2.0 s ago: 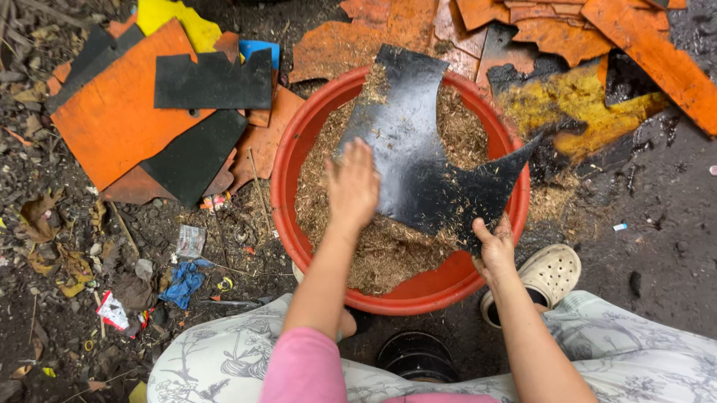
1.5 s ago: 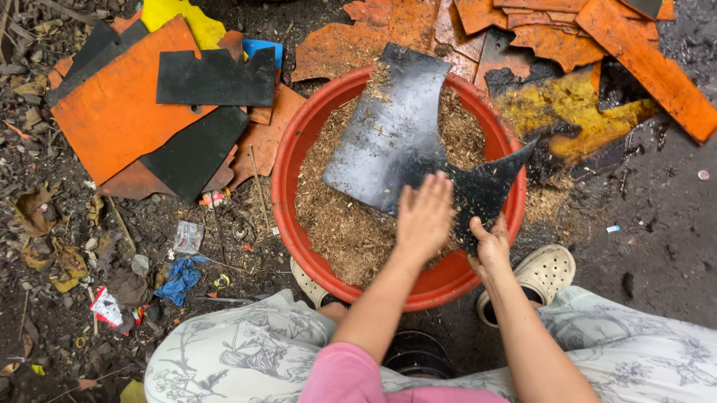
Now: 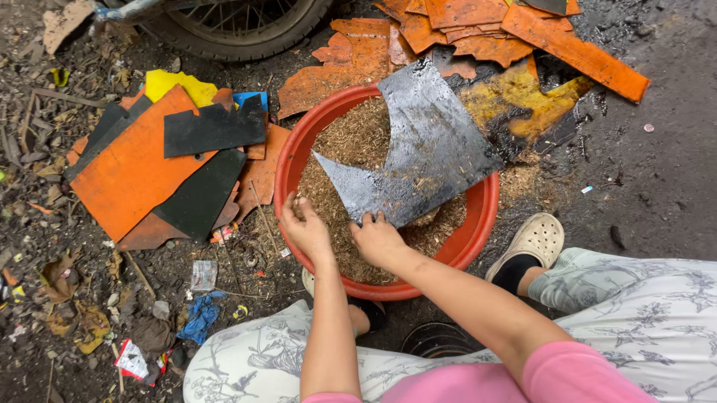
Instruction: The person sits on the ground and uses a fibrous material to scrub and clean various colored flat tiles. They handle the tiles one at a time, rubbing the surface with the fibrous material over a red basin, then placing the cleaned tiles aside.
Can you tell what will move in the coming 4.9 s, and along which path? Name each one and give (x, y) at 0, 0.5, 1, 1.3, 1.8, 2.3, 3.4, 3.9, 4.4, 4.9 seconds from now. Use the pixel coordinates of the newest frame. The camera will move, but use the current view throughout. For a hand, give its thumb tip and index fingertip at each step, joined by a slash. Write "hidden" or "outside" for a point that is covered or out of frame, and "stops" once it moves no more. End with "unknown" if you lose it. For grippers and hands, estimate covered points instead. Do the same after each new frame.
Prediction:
black tile with curved cutout: (420, 162) (412, 175) (383, 156) (378, 151) (382, 138) (382, 138) (382, 138) (380, 130) (370, 125) (375, 135)
brown fibrous sawdust: (358, 151) (376, 199) (364, 208) (364, 208) (355, 209) (383, 199) (378, 161) (359, 119) (351, 103) (360, 123)
left hand: (303, 199)/(291, 193) (356, 182)/(337, 168) (315, 209)/(292, 195) (317, 217)/(294, 201) (310, 230)/(301, 222) (352, 220)/(346, 214) (352, 143)/(339, 152) (396, 187)/(373, 144) (398, 186)/(373, 156) (397, 188)/(374, 161)
right hand: (364, 236)/(355, 215) (470, 182)/(479, 174) (450, 182)/(453, 171) (431, 228)/(435, 219) (408, 248)/(425, 234) (424, 220)/(433, 206) (402, 139)/(420, 112) (385, 156)/(384, 136) (381, 121)/(373, 108) (390, 143)/(364, 128)

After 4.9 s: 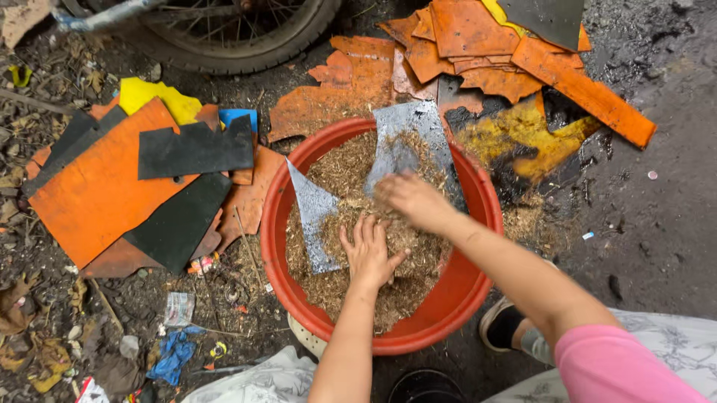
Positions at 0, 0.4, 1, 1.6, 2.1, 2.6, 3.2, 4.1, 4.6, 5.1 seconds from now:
black tile with curved cutout: (387, 193) (391, 190) (387, 210) (378, 211) (380, 217) (385, 205) (386, 209) (386, 209) (386, 205) (382, 199)
brown fibrous sawdust: (381, 229) (392, 232) (361, 227) (338, 223) (349, 233) (374, 214) (375, 238) (377, 216) (383, 202) (374, 201)
left hand: (406, 245)/(383, 213) (405, 250)/(384, 221) (409, 262)/(376, 214) (407, 260)/(370, 216) (411, 267)/(373, 225) (410, 268)/(374, 226) (410, 267)/(375, 225) (410, 264)/(374, 223) (409, 261)/(375, 220) (407, 257)/(372, 216)
right hand: (401, 199)/(375, 182) (424, 192)/(419, 171) (413, 194)/(414, 172) (385, 159)/(384, 138) (422, 176)/(422, 152) (431, 170)/(435, 146) (409, 220)/(400, 195) (383, 193)/(379, 169) (401, 191)/(395, 168) (408, 188)/(414, 165)

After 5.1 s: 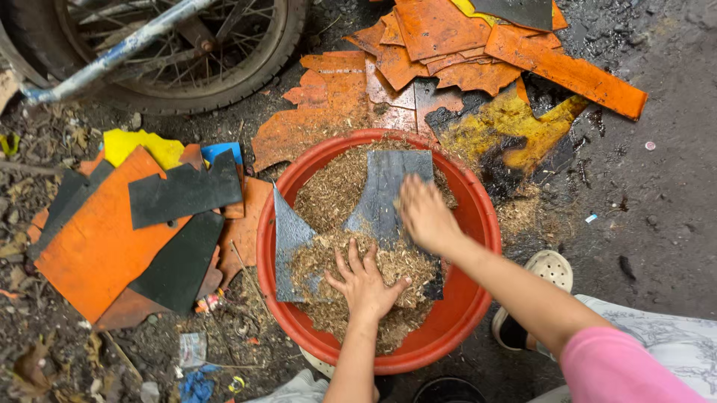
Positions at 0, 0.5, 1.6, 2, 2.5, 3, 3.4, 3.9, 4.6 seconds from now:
black tile with curved cutout: (375, 229) (377, 230) (393, 248) (402, 258) (414, 216) (410, 222) (407, 229) (412, 221) (432, 226)
brown fibrous sawdust: (358, 266) (348, 266) (326, 265) (373, 287) (350, 275) (357, 254) (361, 256) (401, 247) (343, 222)
left hand: (408, 285)/(368, 246) (405, 289)/(370, 245) (362, 230)/(353, 210) (436, 265)/(428, 239) (397, 278)/(380, 234) (373, 266)/(352, 245) (370, 258)/(347, 240) (417, 261)/(392, 234) (350, 226)/(330, 211)
right hand: (402, 212)/(404, 187) (392, 252)/(389, 220) (448, 279)/(443, 278) (469, 272)/(464, 256) (481, 216)/(482, 205) (388, 272)/(371, 257) (393, 261)/(374, 246) (461, 234)/(466, 225) (486, 260)/(500, 245)

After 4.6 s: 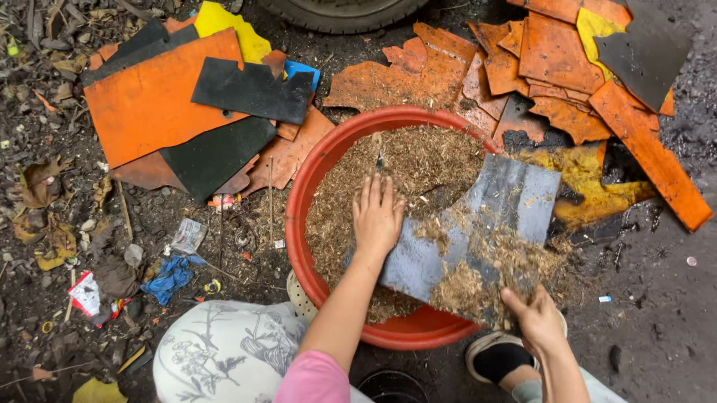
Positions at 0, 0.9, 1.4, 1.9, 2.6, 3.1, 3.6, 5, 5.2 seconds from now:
black tile with curved cutout: (465, 237) (441, 231) (471, 218) (455, 210) (429, 210) (430, 218) (429, 219) (460, 223) (455, 231)
brown fibrous sawdust: (398, 190) (429, 237) (444, 236) (466, 233) (432, 222) (417, 186) stops
left hand: (403, 198)/(389, 176) (418, 248)/(409, 225) (424, 233)/(415, 211) (471, 271)/(471, 240) (408, 225)/(404, 195) (407, 239)/(392, 201) (403, 229)/(394, 197) (390, 207)/(373, 187) (446, 237)/(439, 209)
right hand: (504, 291)/(520, 284) (479, 278)/(489, 265) (493, 269)/(514, 253) (479, 268)/(510, 261) (465, 258)/(499, 249) (428, 236)/(423, 207) (440, 293)/(452, 260) (472, 297)/(483, 290) (475, 291)/(491, 283)

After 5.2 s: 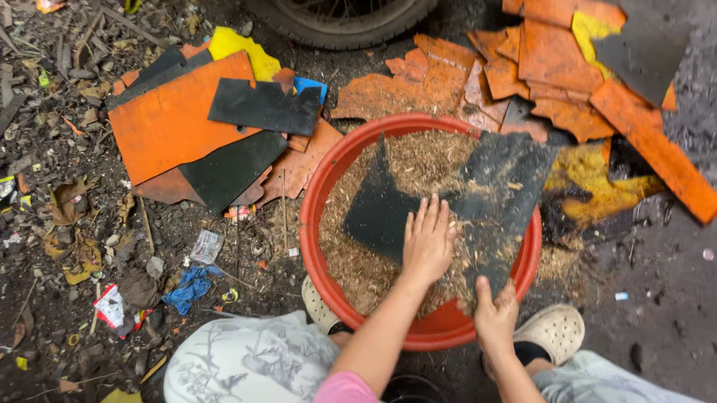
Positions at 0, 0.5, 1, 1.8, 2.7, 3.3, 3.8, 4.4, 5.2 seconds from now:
black tile with curved cutout: (459, 218) (455, 222) (453, 224) (451, 214) (418, 188) (400, 181) (514, 128) (565, 109) (519, 155)
left hand: (451, 222)/(443, 196) (472, 252)/(463, 223) (410, 225)/(392, 202) (429, 239)/(421, 214) (346, 208)/(345, 202) (367, 210)/(370, 193) (421, 212)/(405, 182) (422, 241)/(407, 219) (429, 248)/(413, 231)
right hand: (481, 274)/(496, 268) (494, 282)/(499, 278) (493, 280)/(495, 273) (494, 273)/(498, 268) (519, 246)/(510, 248) (445, 269)/(482, 223) (496, 234)/(502, 226) (589, 208)/(598, 196) (526, 223)/(540, 215)

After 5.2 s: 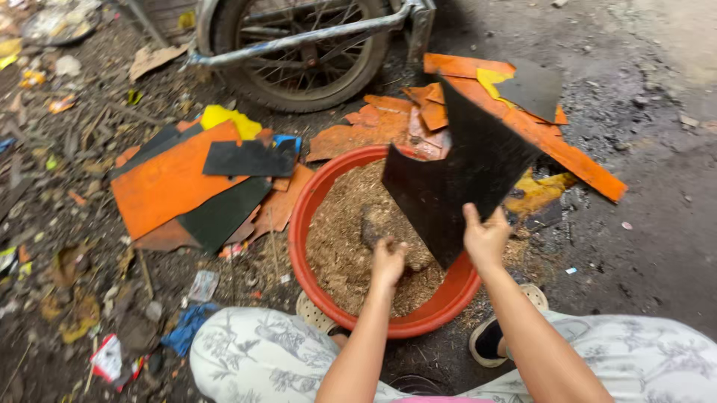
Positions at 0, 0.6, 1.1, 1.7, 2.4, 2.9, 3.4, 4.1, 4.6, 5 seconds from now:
black tile with curved cutout: (462, 168) (289, 196) (166, 201) stops
jagged orange tile: (507, 145) (507, 145) (507, 145) (508, 154) (502, 155) (482, 183) (420, 200) (410, 206) stops
brown fibrous sawdust: (375, 229) (375, 229) (375, 229) (375, 229) (375, 229) (375, 229) (375, 229) (360, 305) (382, 311) (369, 284)
left hand: (406, 242)/(394, 236) (309, 218)/(303, 213) (406, 219)/(385, 201) (428, 244)/(406, 215) (431, 244)/(407, 218) (381, 229)/(370, 218) (327, 263)/(322, 259) (382, 299)/(358, 280) (377, 298)/(360, 294) (348, 269)/(341, 268)
right hand: (468, 200)/(477, 195) (478, 206)/(474, 208) (503, 256)/(499, 255) (511, 191)/(509, 193) (507, 193)/(505, 193) (484, 231)/(481, 233) (420, 271)/(417, 275) (368, 329)/(376, 322) (383, 321)/(389, 303) (363, 300)/(379, 267)

